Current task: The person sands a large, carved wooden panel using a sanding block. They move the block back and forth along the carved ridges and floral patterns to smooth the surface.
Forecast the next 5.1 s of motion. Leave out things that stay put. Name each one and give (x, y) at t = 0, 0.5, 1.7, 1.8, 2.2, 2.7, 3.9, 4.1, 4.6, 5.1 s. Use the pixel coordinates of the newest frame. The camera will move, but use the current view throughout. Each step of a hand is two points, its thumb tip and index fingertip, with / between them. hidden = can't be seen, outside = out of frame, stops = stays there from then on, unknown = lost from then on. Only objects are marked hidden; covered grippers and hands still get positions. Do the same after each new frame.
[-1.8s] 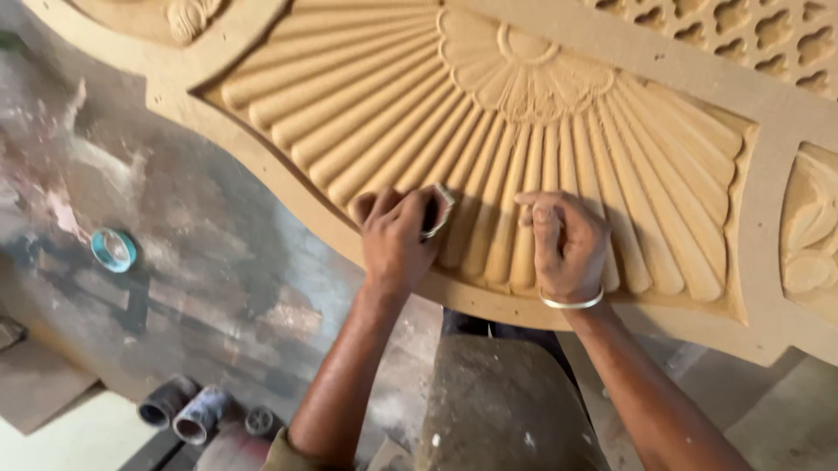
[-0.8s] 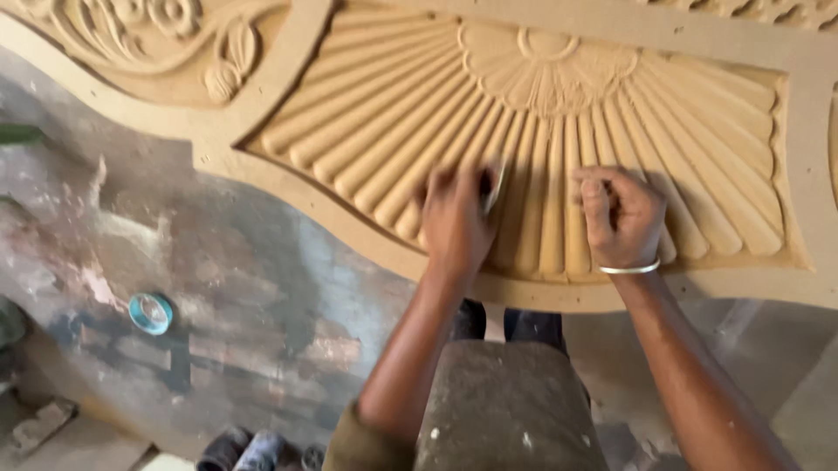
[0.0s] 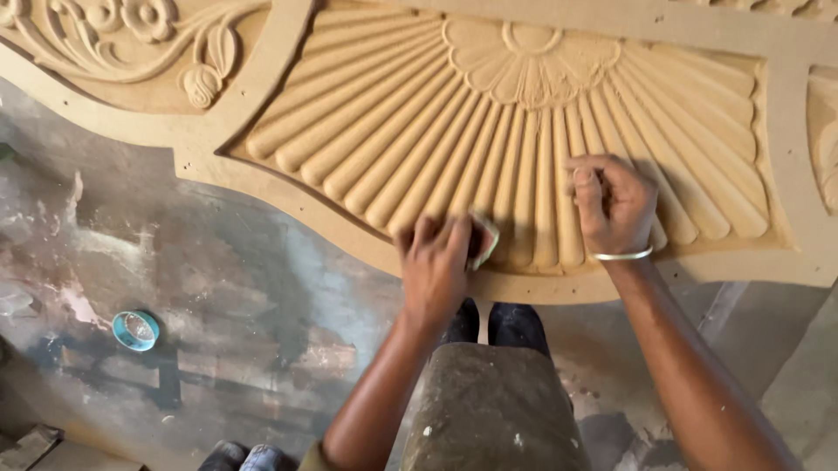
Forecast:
small folded red-brown sanding block with a green edge: (481, 241) (505, 179) (477, 200) (480, 200) (489, 200) (513, 139) (481, 231) (510, 155) (492, 191) (505, 275)
left hand: (478, 198)/(473, 171) (481, 181)/(490, 150) (468, 189)/(475, 147) (474, 205)/(473, 171) (494, 198)/(486, 172) (486, 198)/(484, 181) (481, 213)/(473, 181) (484, 180)/(488, 160) (478, 194)/(485, 162) (482, 262)/(497, 238)
right hand: (581, 160)/(568, 158) (585, 166)/(575, 164) (559, 150)/(557, 135) (532, 139)/(543, 85) (547, 105)/(542, 49) (545, 106)/(536, 68) (551, 87)/(533, 52) (551, 92)/(535, 56) (562, 108)/(548, 67) (613, 148)/(610, 117)

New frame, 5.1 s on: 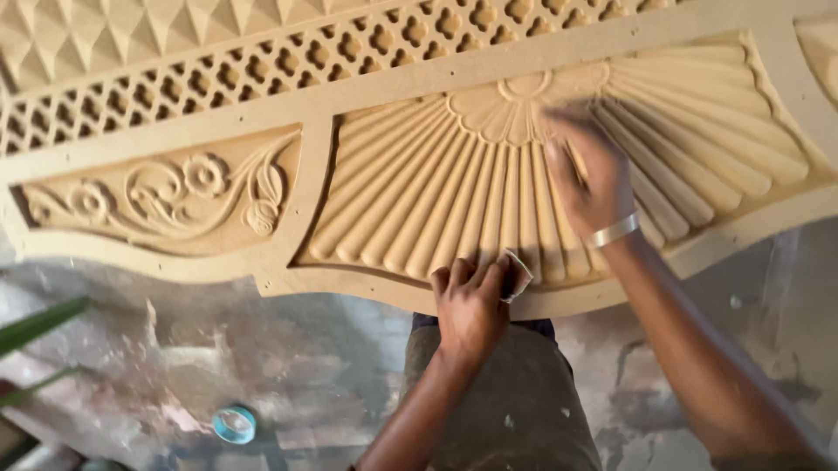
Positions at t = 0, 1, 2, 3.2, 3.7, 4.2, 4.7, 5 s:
small folded red-brown sanding block with a green edge: (515, 276) (520, 238) (524, 176) (528, 153) (521, 192) (490, 251) (491, 246) (491, 243)
left hand: (490, 271)/(495, 246) (487, 165)/(479, 115) (466, 165)/(480, 116) (466, 172)/(468, 126) (440, 217)/(415, 182) (422, 208)/(401, 179) stops
right hand: (554, 139)/(544, 114) (517, 272)/(525, 236) (514, 223)/(527, 179) (527, 210)/(521, 167) (547, 198)/(523, 179) (508, 260)/(482, 264) (506, 256)/(482, 259) (506, 261)/(494, 254)

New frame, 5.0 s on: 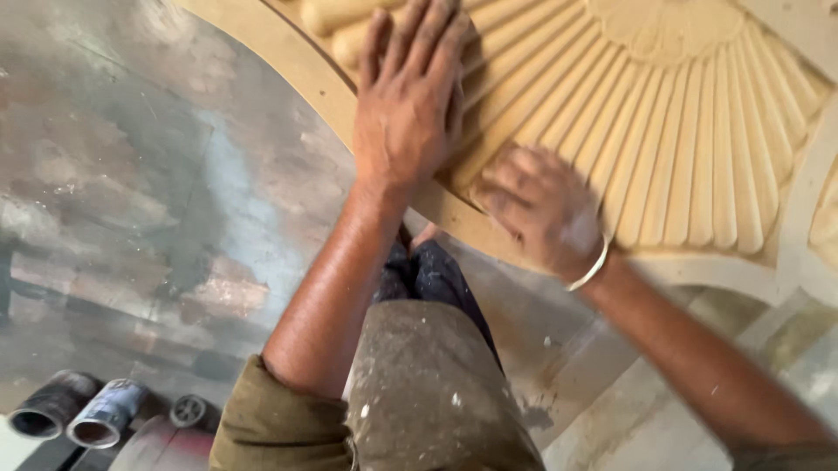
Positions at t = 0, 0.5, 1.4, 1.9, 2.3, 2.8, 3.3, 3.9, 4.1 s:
small folded red-brown sanding block with a green edge: (495, 173) (571, 96) (564, 61) (559, 39) (544, 23) (453, 132) (485, 100) (530, 58) (543, 45)
left hand: (458, 67)/(462, 6) (462, 81)/(462, 20) (395, 77)/(375, 5) (385, 77)/(370, 19) (353, 95)/(349, 39) (358, 91)/(361, 43) (363, 94)/(359, 39) (374, 97)/(366, 44) (370, 95)/(365, 42)
right hand: (495, 202)/(490, 186) (562, 146)/(536, 129) (520, 160)/(493, 135) (562, 83)/(523, 72) (530, 114)/(479, 95) (487, 131)/(457, 117) (497, 104)/(476, 103) (504, 106)/(474, 92) (510, 110)/(486, 93)

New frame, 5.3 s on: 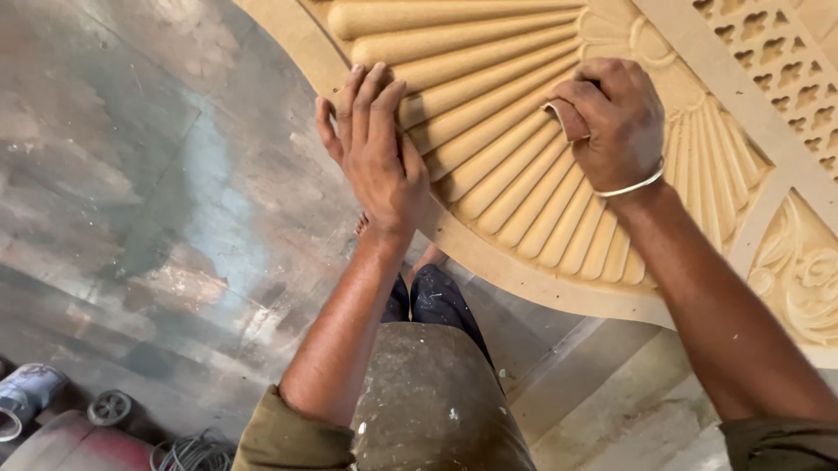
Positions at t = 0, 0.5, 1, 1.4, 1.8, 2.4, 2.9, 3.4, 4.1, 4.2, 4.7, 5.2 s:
small folded red-brown sanding block with a green edge: (568, 119) (555, 117) (542, 114) (531, 113) (539, 115) (551, 118) (562, 121) (473, 165) (573, 101) (485, 161) (578, 96) (545, 141)
left hand: (391, 130)/(402, 84) (402, 122)/(416, 88) (402, 136)/(416, 93) (401, 128)/(409, 84) (402, 133)/(408, 83) (410, 133)/(414, 87) (413, 135)/(418, 93) (414, 133)/(422, 92) (420, 135)/(427, 93) (417, 137)/(426, 93) (426, 140)/(435, 99) (418, 137)/(428, 102)
right hand: (499, 158)/(491, 161) (488, 166)/(487, 157) (507, 158)/(498, 148) (498, 146)/(489, 142) (479, 148)/(473, 141) (515, 128)/(513, 130) (526, 124)/(531, 109) (490, 185)/(471, 161) (564, 143)/(538, 124) (545, 161)/(516, 145) (571, 128)/(539, 111) (510, 166)/(498, 144)

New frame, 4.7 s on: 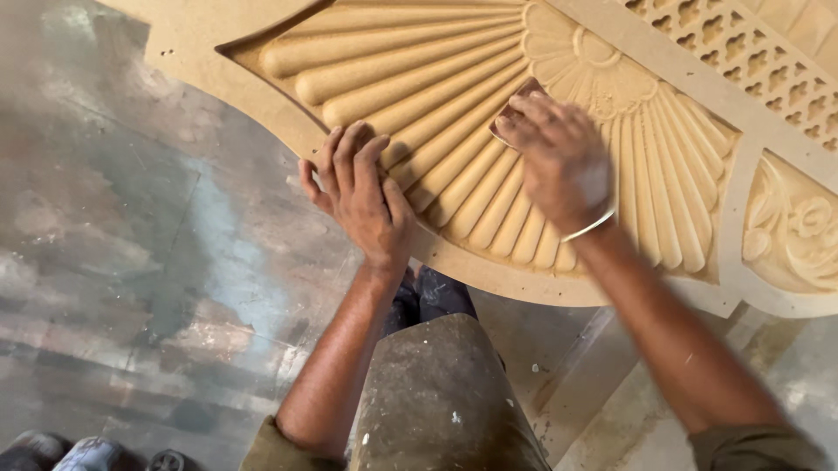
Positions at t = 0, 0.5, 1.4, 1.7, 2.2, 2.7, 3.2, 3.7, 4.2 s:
small folded red-brown sanding block with a green edge: (519, 111) (497, 159) (460, 241) (463, 189) (469, 180) (504, 122) (420, 181) (445, 182) hidden
left hand: (385, 184)/(385, 146) (377, 183)/(379, 149) (419, 221)/(446, 181) (457, 226)/(489, 172) (442, 160)/(488, 164) (479, 141)/(514, 167) (420, 163)/(428, 160) (432, 186)/(450, 189) (456, 90)/(480, 156)
right hand: (520, 141)/(487, 132) (469, 189)/(452, 173) (487, 237)/(470, 217) (490, 213)/(480, 193) (579, 237)/(561, 194) (603, 184)/(580, 174) (585, 170)/(571, 161) (595, 171)/(569, 164) (581, 181)/(554, 175)

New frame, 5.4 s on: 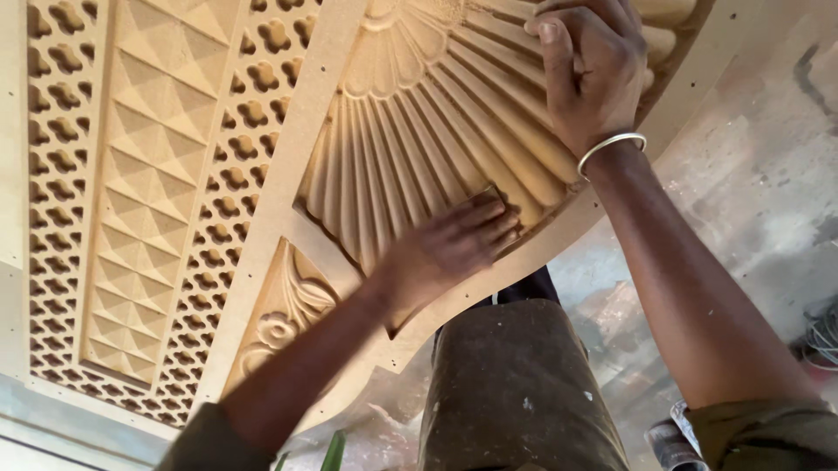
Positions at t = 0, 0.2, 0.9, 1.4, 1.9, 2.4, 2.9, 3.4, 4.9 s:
small folded red-brown sanding block with a green edge: (492, 209) (492, 211) (493, 214) (485, 212) (475, 209) (465, 205) (479, 170) (460, 168) hidden
left hand: (479, 203)/(487, 155) (484, 216)/(504, 175) (454, 248)/(491, 228) (448, 232)/(479, 198) (464, 232)/(493, 188) (467, 226)/(480, 184) (479, 260)/(444, 228) (395, 229)/(350, 225) (391, 229)/(355, 221)
right hand: (550, 17)/(540, 38) (555, 25)/(541, 36) (539, 24)/(531, 38) (555, 23)/(541, 37) (563, 26)/(551, 36) (504, 95)/(499, 89) (477, 157)/(445, 166) (458, 184)/(446, 187) (486, 149)/(485, 144)

